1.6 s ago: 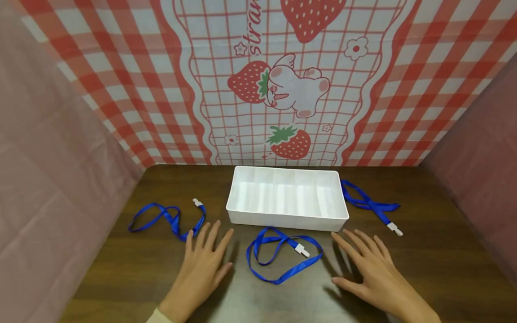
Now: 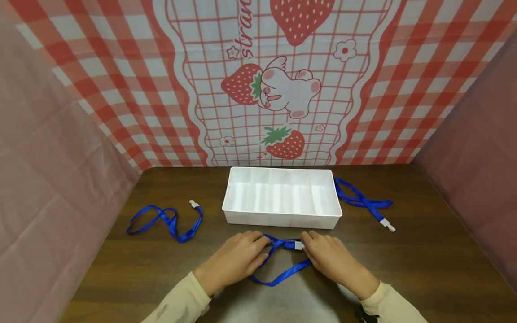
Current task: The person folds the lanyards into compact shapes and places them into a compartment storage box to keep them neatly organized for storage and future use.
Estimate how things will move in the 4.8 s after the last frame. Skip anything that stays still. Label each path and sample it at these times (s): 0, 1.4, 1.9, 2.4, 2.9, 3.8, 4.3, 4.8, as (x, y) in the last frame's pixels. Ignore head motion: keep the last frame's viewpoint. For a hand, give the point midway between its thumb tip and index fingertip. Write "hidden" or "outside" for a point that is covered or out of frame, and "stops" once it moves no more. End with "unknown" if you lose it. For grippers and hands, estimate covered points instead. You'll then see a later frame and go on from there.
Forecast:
blue lanyard with white clip: (280, 256) (302, 250) (313, 250) (308, 238) (306, 242) (293, 249) (276, 279) (284, 243)
left hand: (274, 247) (315, 212) (293, 216) (278, 217) (258, 223) (230, 229) (256, 243) (258, 203)
right hand: (309, 244) (304, 227) (308, 242) (318, 244) (314, 250) (334, 261) (299, 244) (270, 241)

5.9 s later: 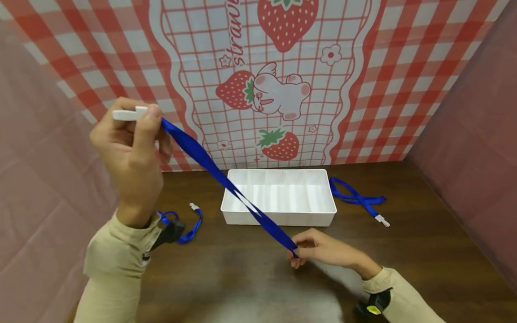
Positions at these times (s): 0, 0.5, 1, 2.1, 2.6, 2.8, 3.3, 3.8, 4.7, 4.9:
blue lanyard with white clip: (233, 188) (230, 213) (276, 241) (269, 215) (268, 222) (269, 225) (262, 234) (260, 238) stops
left hand: (168, 114) (244, 174) (261, 199) (225, 192) (223, 202) (226, 208) (213, 217) (204, 220) (192, 221) (190, 219)
right hand: (295, 254) (275, 212) (262, 211) (285, 227) (289, 235) (294, 235) (300, 248) (308, 259) (318, 265) (322, 261)

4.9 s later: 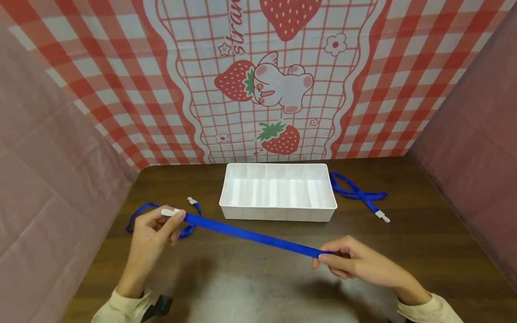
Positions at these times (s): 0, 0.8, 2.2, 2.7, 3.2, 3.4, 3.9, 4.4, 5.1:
left hand: (189, 216) (190, 215) (181, 219) (178, 220) (179, 221) (180, 222) (185, 219) (173, 222) (182, 219)
right hand: (324, 259) (334, 268) (347, 266) (352, 266) (360, 262) (358, 259) (359, 260) (359, 258) (355, 258)

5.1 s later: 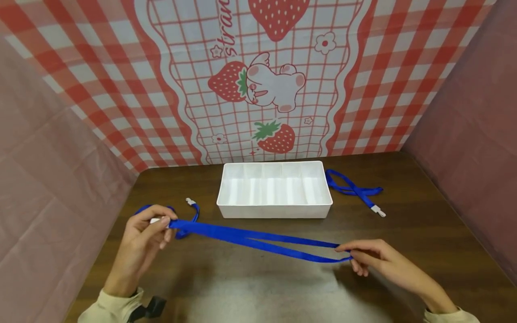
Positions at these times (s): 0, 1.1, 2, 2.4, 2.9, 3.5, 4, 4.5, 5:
blue lanyard with white clip: (258, 240) (267, 239) (257, 240) (255, 217) (254, 218) (250, 220) (249, 225) (252, 222) (250, 227)
left hand: (178, 218) (196, 225) (232, 211) (211, 183) (190, 176) (191, 187) (189, 193) (185, 187) (172, 192)
right hand: (350, 253) (356, 241) (249, 229) (269, 231) (288, 240) (292, 244) (300, 251) (316, 253) (336, 264)

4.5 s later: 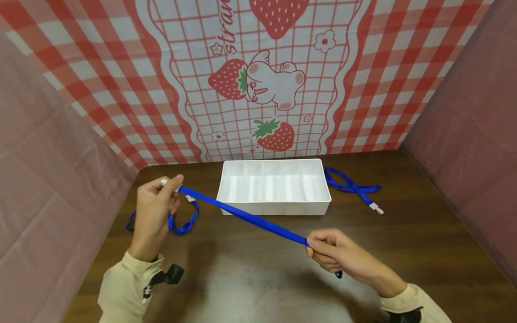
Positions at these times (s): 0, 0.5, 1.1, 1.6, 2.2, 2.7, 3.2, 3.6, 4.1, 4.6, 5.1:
blue lanyard with white clip: (252, 219) (250, 223) (247, 238) (260, 236) (268, 234) (273, 244) (272, 246) (275, 253) (279, 255) (283, 252) (291, 243)
left hand: (185, 184) (173, 188) (154, 208) (172, 223) (183, 211) (197, 222) (211, 222) (247, 225) (281, 237) (295, 235) (295, 242)
right hand: (315, 249) (335, 260) (351, 264) (360, 250) (364, 244) (363, 243) (358, 244) (347, 249) (324, 247) (307, 241) (318, 236)

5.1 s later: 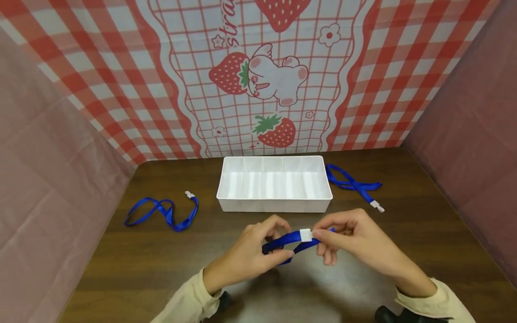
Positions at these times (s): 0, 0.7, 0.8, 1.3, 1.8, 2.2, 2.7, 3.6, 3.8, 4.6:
blue lanyard with white clip: (292, 242) (298, 230) (298, 228) (291, 233) (287, 234) (285, 232) (283, 225) (283, 228) (283, 231) (276, 235)
left hand: (297, 242) (264, 227) (262, 224) (258, 219) (250, 221) (252, 223) (248, 217) (247, 224) (249, 227) (248, 231)
right hand: (320, 235) (353, 225) (353, 226) (340, 235) (338, 240) (336, 236) (336, 231) (333, 234) (333, 233) (326, 241)

